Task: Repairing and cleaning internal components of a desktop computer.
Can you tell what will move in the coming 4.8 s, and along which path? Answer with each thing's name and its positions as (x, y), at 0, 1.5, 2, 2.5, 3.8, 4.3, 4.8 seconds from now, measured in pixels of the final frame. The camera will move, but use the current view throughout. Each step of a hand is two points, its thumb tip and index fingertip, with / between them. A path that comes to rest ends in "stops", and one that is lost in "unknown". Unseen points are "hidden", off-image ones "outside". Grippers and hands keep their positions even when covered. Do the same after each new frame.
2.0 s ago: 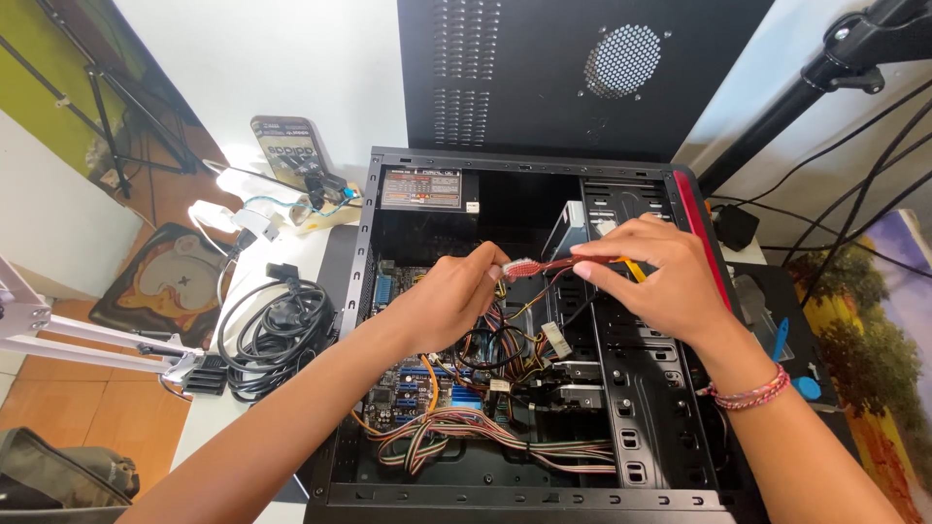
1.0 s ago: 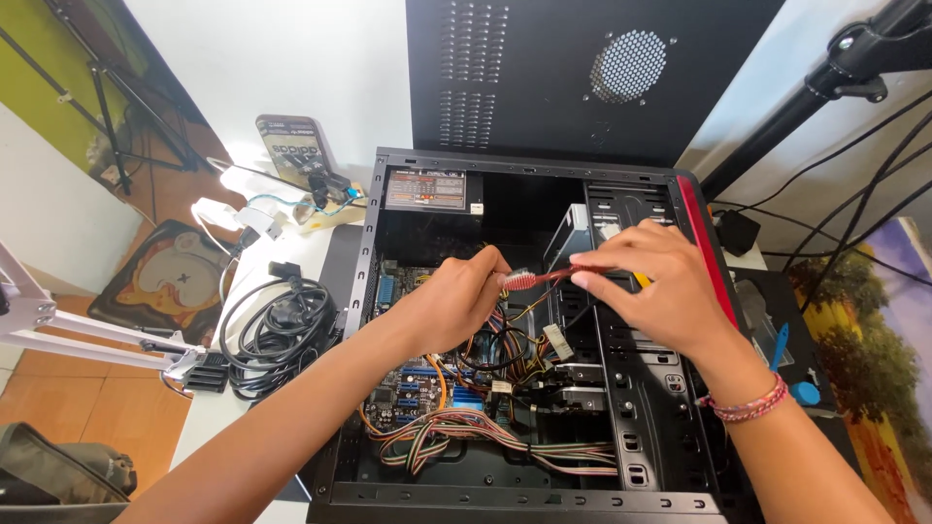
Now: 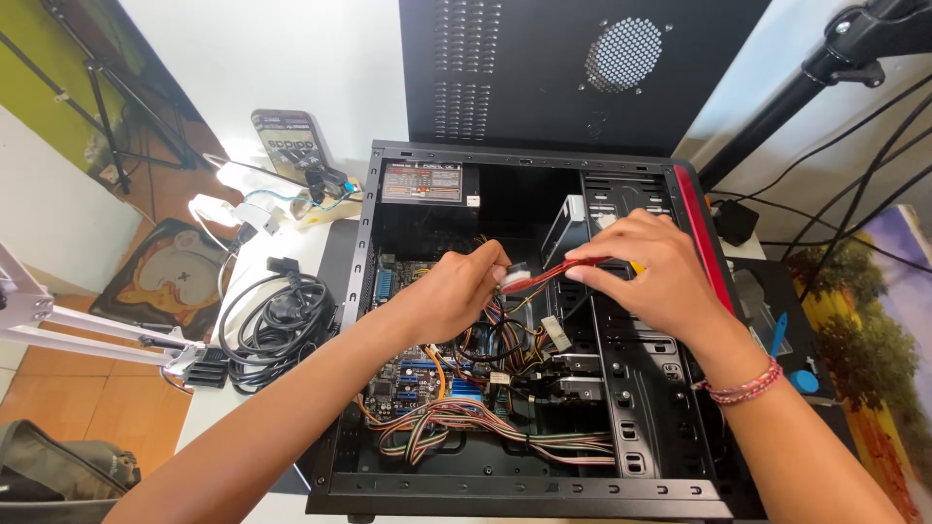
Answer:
red toothbrush: (562, 268) (573, 260) (574, 260) (645, 194) (661, 246) stops
yellow cleaning brush: (636, 266) (636, 266) (636, 266) (636, 266) (623, 236) (515, 274) (534, 257)
power cable with black connector: (502, 282) (509, 277) (511, 277) (514, 258) (509, 263) (496, 268) (493, 255)
left hand: (503, 272)/(499, 271) (511, 270)/(518, 277) (512, 272)/(518, 282) (497, 261)/(515, 261) (497, 266)/(500, 265) (483, 271)/(500, 259) (486, 267)/(493, 263)
right hand: (569, 277)/(573, 260) (581, 273)/(577, 254) (584, 273)/(580, 253) (650, 216)/(653, 212) (639, 265)/(641, 255) (529, 280)/(527, 266) (551, 274)/(543, 247)

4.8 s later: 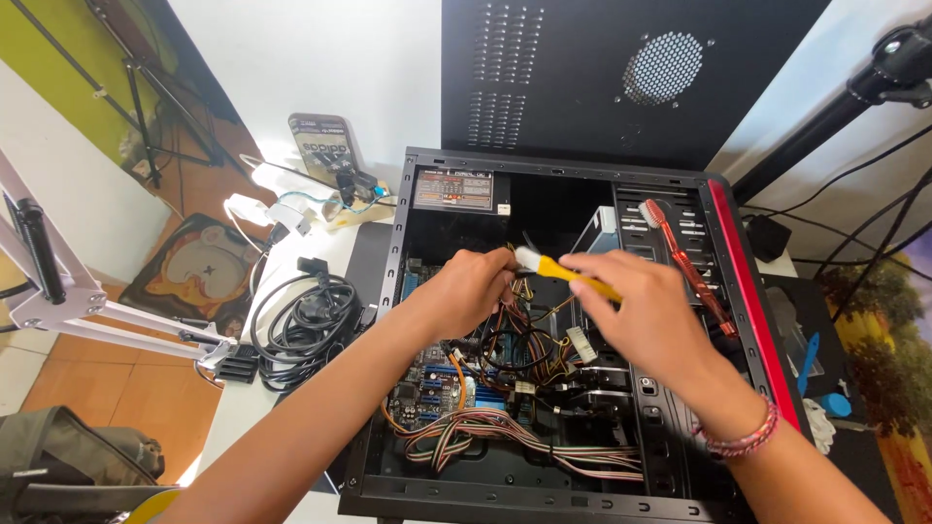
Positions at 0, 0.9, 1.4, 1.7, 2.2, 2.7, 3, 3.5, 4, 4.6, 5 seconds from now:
yellow cleaning brush: (565, 274) (570, 283) (555, 298) (562, 293) (561, 294) (561, 295) (561, 290) (566, 283) (569, 292) (591, 265) (593, 264)
power cable with black connector: (515, 265) (515, 273) (512, 277) (514, 277) (512, 279) (510, 280) (510, 277) (512, 279) (511, 280) (525, 284) (527, 285)
right hand: (575, 287)/(568, 260) (560, 287)/(554, 274) (548, 302)/(543, 289) (552, 296)/(547, 284) (551, 297)/(543, 289) (552, 298)/(537, 289) (555, 295)/(537, 282) (562, 289)/(544, 271) (561, 298)/(544, 285) (584, 262)/(575, 260) (588, 261)/(574, 260)

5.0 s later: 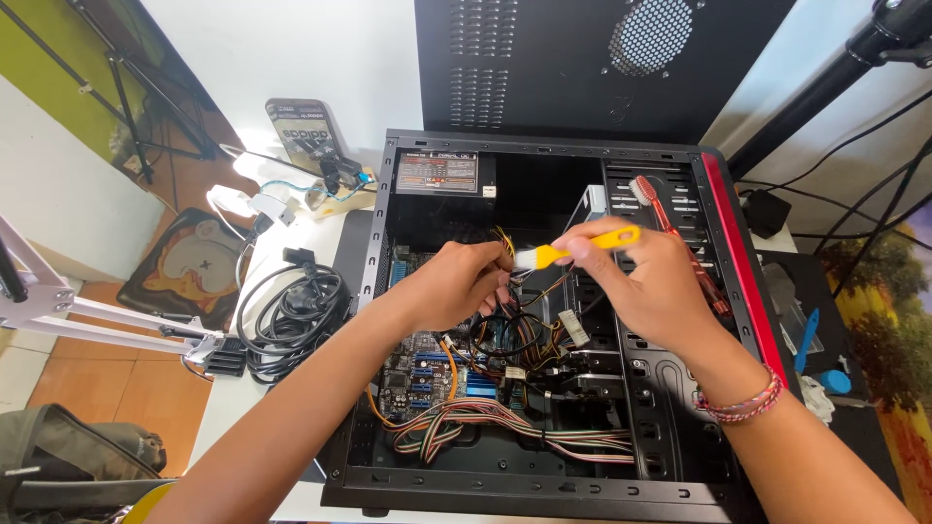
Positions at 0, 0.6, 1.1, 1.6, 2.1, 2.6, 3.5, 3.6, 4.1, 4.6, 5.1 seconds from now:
yellow cleaning brush: (577, 247) (576, 252) (587, 231) (573, 251) (552, 260) (550, 274) (578, 247) (582, 240) (599, 229) (598, 228) (591, 240)
power cable with black connector: (517, 271) (515, 273) (510, 256) (507, 252) (503, 254) (504, 264) (514, 272) stops
left hand: (502, 273)/(509, 274) (501, 271)/(507, 274) (498, 257)/(502, 253) (492, 251)/(500, 258) (490, 247)/(495, 256) (491, 257)/(497, 259) (498, 267)/(504, 267) (502, 267)/(507, 267) stops
right hand: (574, 245)/(561, 244) (574, 246)/(567, 248) (588, 235)/(575, 217) (572, 258)/(558, 239) (554, 273)/(540, 255) (549, 287)/(532, 268) (579, 235)/(573, 244) (586, 230)/(569, 235) (618, 202)/(588, 230) (628, 199)/(589, 227) (592, 226)/(578, 230)

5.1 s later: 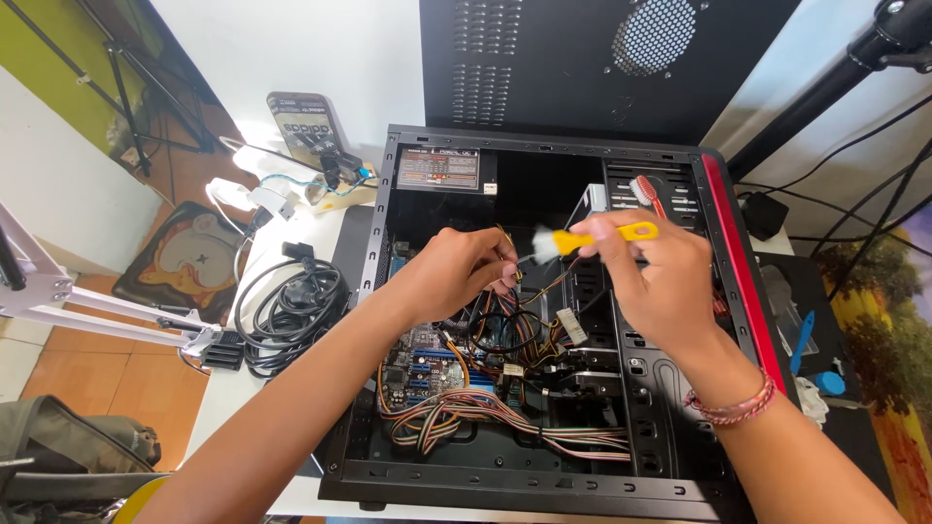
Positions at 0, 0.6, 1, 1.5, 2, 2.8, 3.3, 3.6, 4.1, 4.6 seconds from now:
yellow cleaning brush: (594, 237) (580, 248) (582, 249) (567, 257) (554, 268) (567, 261) (563, 259) (569, 250) (570, 247) (592, 238)
power cable with black connector: (521, 268) (516, 270) (519, 272) (516, 270) (512, 263) (511, 258) (508, 254) (508, 246) (512, 257) (518, 270)
left hand: (511, 264)/(509, 260) (502, 262)/(504, 262) (507, 268)/(506, 261) (505, 266)/(506, 262) (499, 254)/(504, 255) (503, 258)/(500, 259) (497, 253)/(498, 254) (494, 250)/(495, 249) (500, 256)/(500, 259) (506, 265)/(511, 267)
right hand: (596, 223)/(582, 227) (578, 237)/(565, 235) (584, 231)/(573, 235) (563, 256)/(554, 248) (548, 270)/(541, 262) (559, 258)/(552, 250) (559, 259)/(549, 245) (561, 254)/(555, 243) (561, 245)/(555, 237) (598, 217)/(578, 233)

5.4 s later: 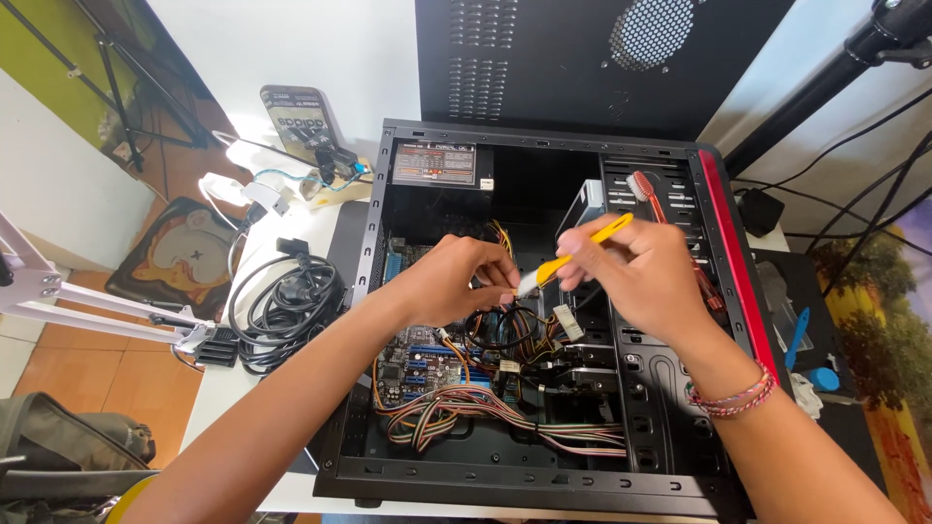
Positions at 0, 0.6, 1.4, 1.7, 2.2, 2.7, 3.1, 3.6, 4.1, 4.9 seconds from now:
yellow cleaning brush: (575, 255) (579, 252) (572, 264) (574, 265) (584, 253) (582, 252) (596, 236) (651, 198) (631, 234) (644, 265)
power cable with black connector: (515, 293) (521, 290) (517, 288) (518, 285) (520, 279) (520, 276) (520, 269) (522, 256) (523, 251) hidden
orange SATA cable: (463, 361) (463, 361) (463, 361) (463, 361) (463, 361) (463, 361) (463, 361) (463, 361) (463, 361) (462, 331)
left hand: (511, 297)/(513, 285) (508, 293)/(511, 279) (507, 291)/(511, 278) (507, 287)/(510, 275) (507, 281)/(511, 272) (508, 273)/(511, 267) (507, 273)/(511, 262) (507, 261)/(512, 255) (511, 258)/(518, 246) (536, 223)/(554, 191)
right hand: (571, 244)/(562, 242) (567, 244)/(568, 242) (557, 260)/(557, 259) (565, 259)/(563, 262) (573, 247)/(572, 246) (572, 247)/(572, 242) (596, 225)/(583, 230) (649, 185)/(638, 187) (628, 245)/(636, 242) (440, 390)/(443, 360)

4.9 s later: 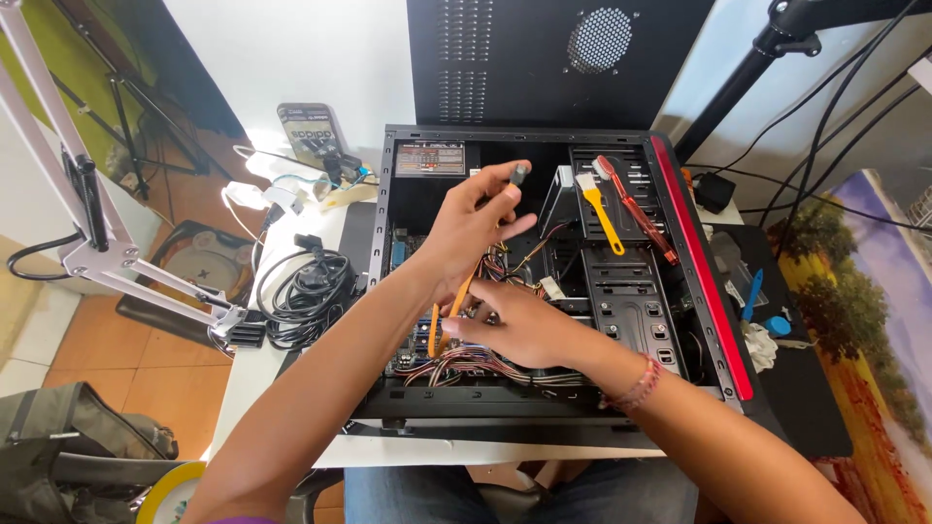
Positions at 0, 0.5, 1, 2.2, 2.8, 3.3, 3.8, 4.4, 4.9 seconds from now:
orange SATA cable: (462, 294) (505, 199) (493, 199) (520, 189) (556, 138) (524, 197) (508, 242) (501, 268) (490, 246)
left hand: (517, 192)/(529, 167) (415, 186)/(406, 184) (428, 228)/(456, 230) (473, 255)/(471, 260) (509, 268)/(516, 290) (490, 247)/(504, 272) (500, 232)/(514, 221) (495, 231)/(508, 214) (464, 248)/(490, 180)
right hand: (449, 328)/(449, 310) (536, 207)/(524, 204) (494, 237)/(491, 225) (522, 237)/(516, 244) (576, 139)/(556, 128) (519, 201)/(507, 177) (498, 222)/(488, 201) (489, 256)/(489, 267) (484, 255)/(479, 246)

